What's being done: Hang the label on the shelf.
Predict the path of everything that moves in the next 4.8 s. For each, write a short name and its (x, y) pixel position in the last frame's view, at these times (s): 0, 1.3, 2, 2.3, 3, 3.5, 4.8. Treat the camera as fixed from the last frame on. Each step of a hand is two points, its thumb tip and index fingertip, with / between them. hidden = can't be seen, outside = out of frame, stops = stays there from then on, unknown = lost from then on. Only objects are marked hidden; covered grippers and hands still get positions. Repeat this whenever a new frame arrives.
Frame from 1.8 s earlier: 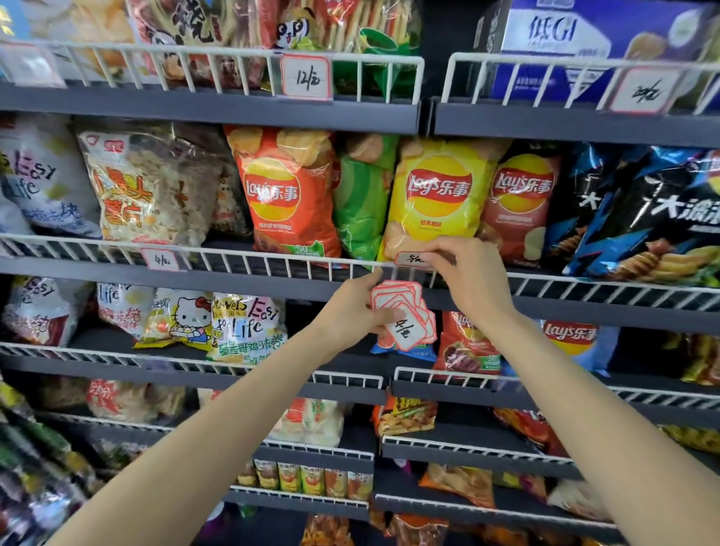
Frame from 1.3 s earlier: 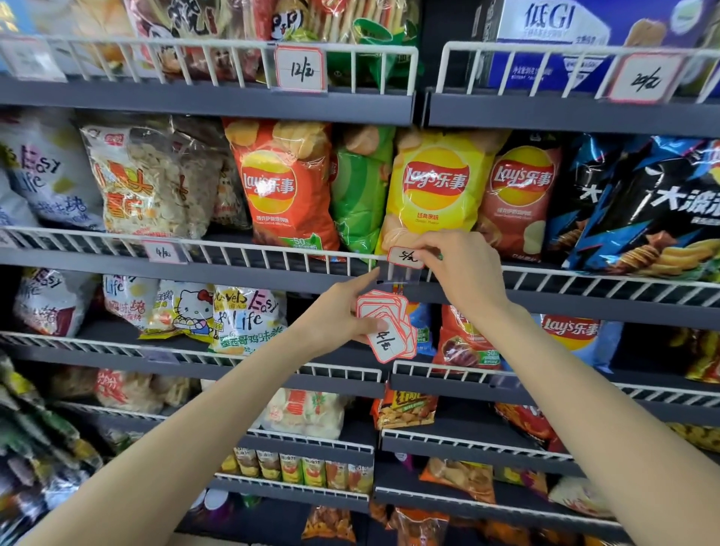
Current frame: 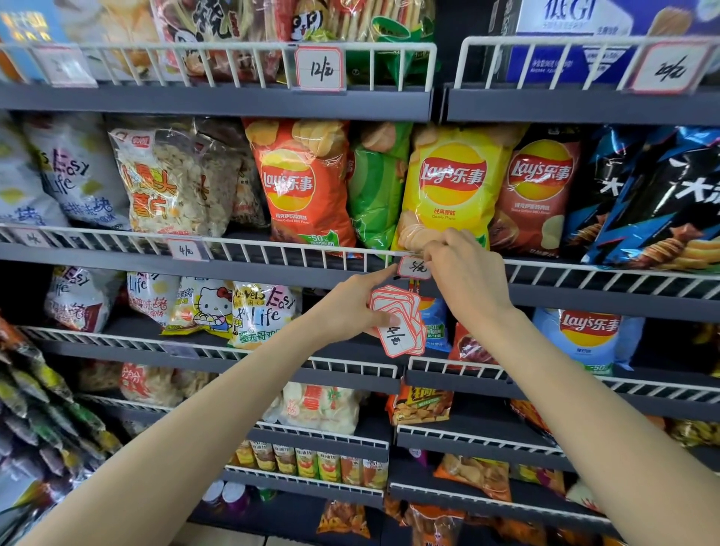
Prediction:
stack of red-bordered price labels: (397, 320) (405, 280) (649, 323) outside outside outside outside
left hand: (399, 318)/(397, 261) (403, 281)/(399, 255) (645, 320)/(646, 307) outside outside outside outside
right hand: (446, 272)/(436, 264) (434, 246)/(426, 243) (669, 330)/(677, 313) outside outside outside outside

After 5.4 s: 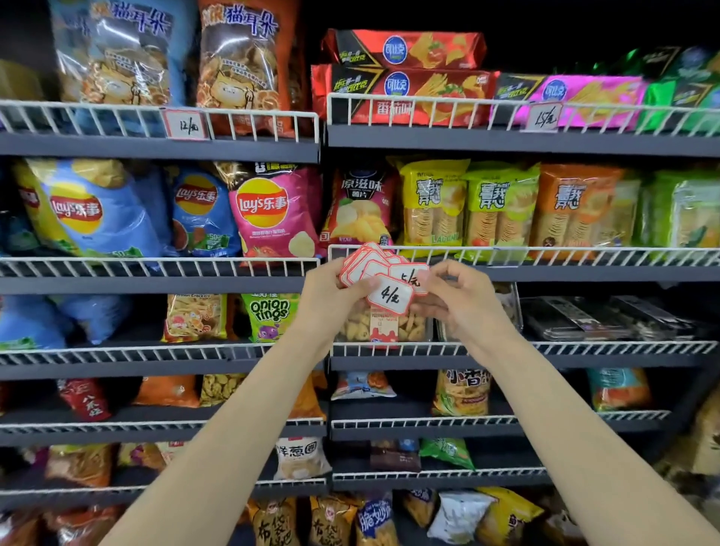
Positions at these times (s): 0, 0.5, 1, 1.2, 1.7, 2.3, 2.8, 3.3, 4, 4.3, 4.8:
stack of red-bordered price labels: (376, 277) (470, 278) (511, 281) (516, 279) (503, 291) (498, 297) (500, 297) (503, 290) (522, 277) (508, 278) (506, 282)
5 yuan price label: (411, 278) (523, 263) (533, 241) (530, 240) (527, 244) (517, 259) (513, 258) (514, 258) (541, 255) stops
left hand: (378, 279)/(376, 270) (470, 278)/(455, 261) (513, 282)/(490, 255) (519, 282)/(493, 257) (504, 291)/(492, 258) (497, 294)/(491, 254) (501, 293)/(494, 253) (506, 289)/(490, 252) (511, 267)/(514, 266) (506, 273)/(508, 265) (509, 282)/(496, 268)
right hand: (419, 274)/(421, 284) (524, 261)/(518, 253) (535, 240)/(531, 241) (532, 236)/(527, 235) (530, 236)/(520, 234) (521, 247)/(514, 248) (532, 276)/(526, 263) (535, 264)/(523, 253) (531, 285)/(532, 276) (519, 285)/(520, 263) (519, 285)/(533, 268)

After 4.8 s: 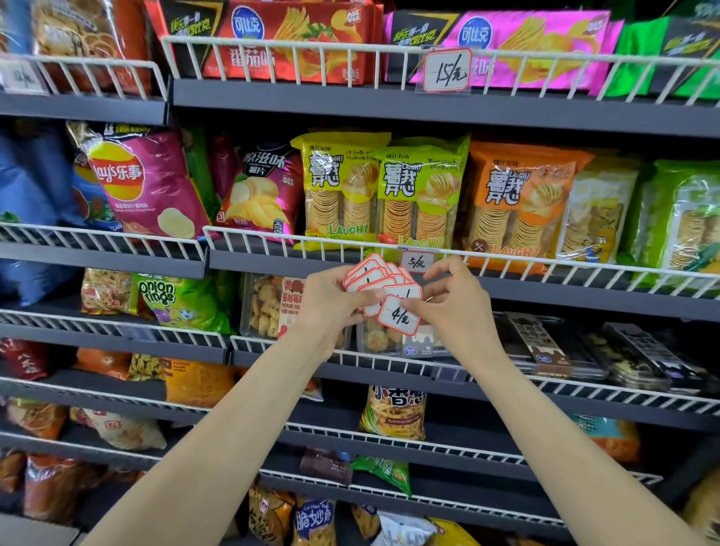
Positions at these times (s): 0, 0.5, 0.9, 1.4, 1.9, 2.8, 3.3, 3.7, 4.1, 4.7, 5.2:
stack of red-bordered price labels: (384, 292) (377, 287) (385, 285) (392, 285) (398, 285) (376, 306) (382, 315) (385, 320) (434, 390) (446, 407) (426, 417)
10 yuan price label: hidden hidden hidden hidden hidden (423, 292) (422, 297) (446, 301) (485, 353) (463, 364) (450, 364)
left hand: (387, 292)/(380, 273) (376, 279)/(376, 270) (381, 273)/(387, 265) (386, 285)/(393, 274) (393, 280)/(400, 269) (377, 309)/(384, 296) (384, 321)/(388, 306) (387, 325)/(390, 314) (430, 388)/(428, 376) (446, 410)/(431, 369) (424, 419)/(434, 376)
right hand: (398, 298)/(422, 278) (386, 303)/(400, 282) (390, 303)/(405, 291) (403, 294)/(412, 281) (401, 296)/(411, 293) (436, 294)/(432, 287) (430, 303)/(429, 294) (452, 312)/(460, 312) (491, 362)/(492, 349) (473, 364)/(470, 365) (462, 352)/(458, 354)

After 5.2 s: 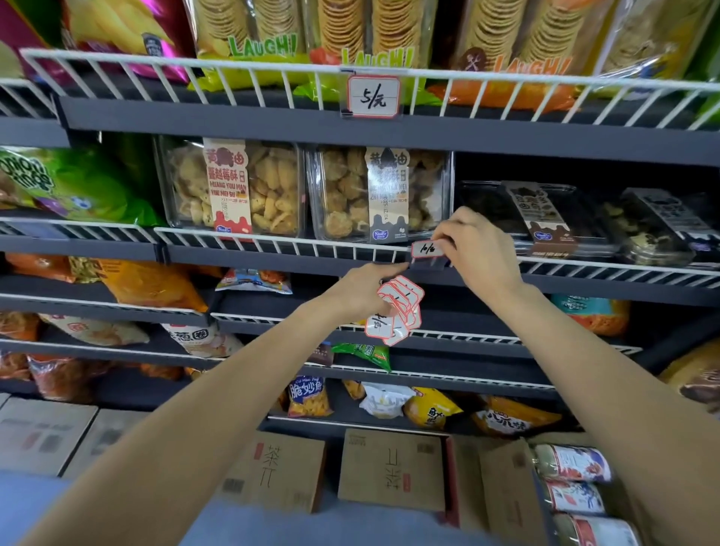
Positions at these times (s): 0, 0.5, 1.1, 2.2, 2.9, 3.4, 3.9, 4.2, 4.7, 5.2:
stack of red-bordered price labels: (395, 310) (396, 304) (396, 302) (394, 301) (396, 303) (400, 298) (400, 287) (373, 253) (165, 235) outside
left hand: (392, 312)/(407, 264) (392, 309)/(404, 259) (394, 307)/(403, 260) (390, 305)/(405, 258) (394, 308)/(404, 255) (399, 304)/(406, 255) (398, 294)/(402, 269) (373, 259)/(380, 241) (161, 237)/(170, 217) outside
right hand: (441, 234)/(437, 236) (453, 271)/(442, 262) (446, 262)/(442, 256) (456, 295)/(449, 277) (453, 297)/(445, 278) (431, 247)/(428, 246) (437, 252)/(430, 247) (401, 238)/(389, 243) (193, 230)/(196, 232) outside

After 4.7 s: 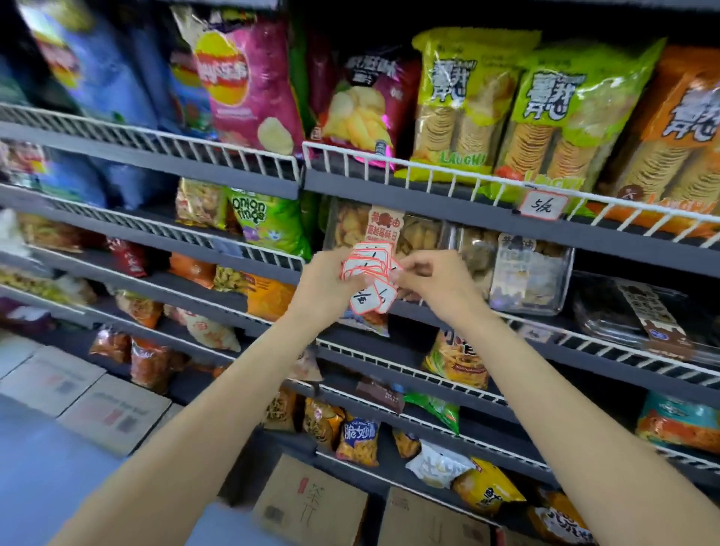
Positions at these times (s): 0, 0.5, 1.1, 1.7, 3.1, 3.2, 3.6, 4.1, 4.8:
stack of red-bordered price labels: (370, 276) (141, 252) (148, 245) (181, 252) (193, 269) (193, 269) (193, 267) (191, 264) (190, 257)
small handwritten price label: hidden hidden (177, 229) (231, 235) (227, 247) stops
left hand: (368, 277)/(374, 263) (130, 251)/(143, 244) (144, 245)/(157, 238) (178, 249)/(185, 247) (189, 264)/(209, 242) (188, 264)/(208, 242) (189, 261)/(209, 239) (189, 258)/(208, 238) (192, 255)/(192, 254)
right hand: (392, 277)/(391, 278) (171, 246)/(161, 244) (186, 227)/(170, 225) (235, 233)/(233, 231) (238, 247)/(232, 242) (235, 246)/(232, 240) (245, 269)/(236, 257) (241, 253)/(234, 240) (225, 239)/(229, 237)

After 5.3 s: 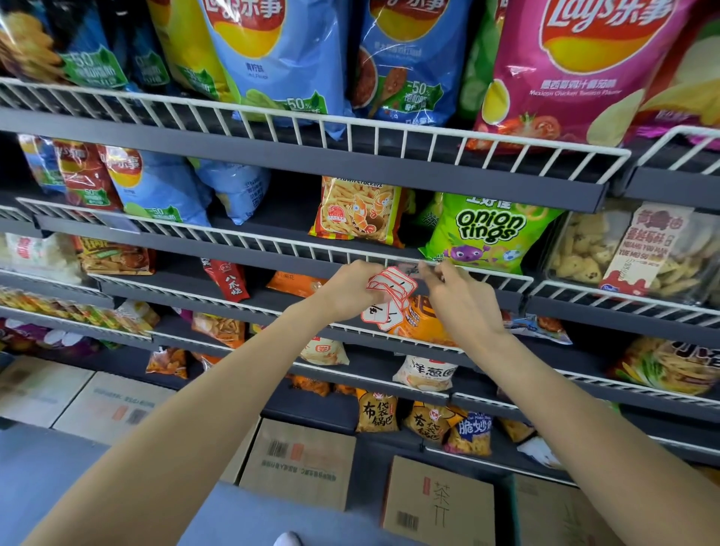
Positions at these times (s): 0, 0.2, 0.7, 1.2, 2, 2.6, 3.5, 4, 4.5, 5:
stack of red-bordered price labels: (389, 297) (389, 298) (392, 288) (397, 278) (219, 235) (93, 237) outside outside (33, 245) (90, 252)
3 yuan price label: hidden hidden hidden hidden hidden (106, 209) (42, 216) (20, 232) (68, 231) (99, 205)
left hand: (392, 294)/(390, 291) (393, 295)/(392, 291) (394, 287)/(392, 284) (400, 278)/(397, 273) (217, 237)/(221, 226) (93, 234)/(105, 233) (0, 234)/(3, 223) outside/(7, 232) (31, 241)/(33, 233) (72, 249)/(99, 227)
right hand: (461, 321)/(441, 278) (452, 313)/(432, 276) (427, 270)/(422, 262) (437, 281)/(421, 262) (235, 224)/(221, 227) (107, 212)/(103, 216) (49, 218)/(51, 215) (32, 225)/(18, 227) (75, 223)/(74, 222) (104, 199)/(109, 203)

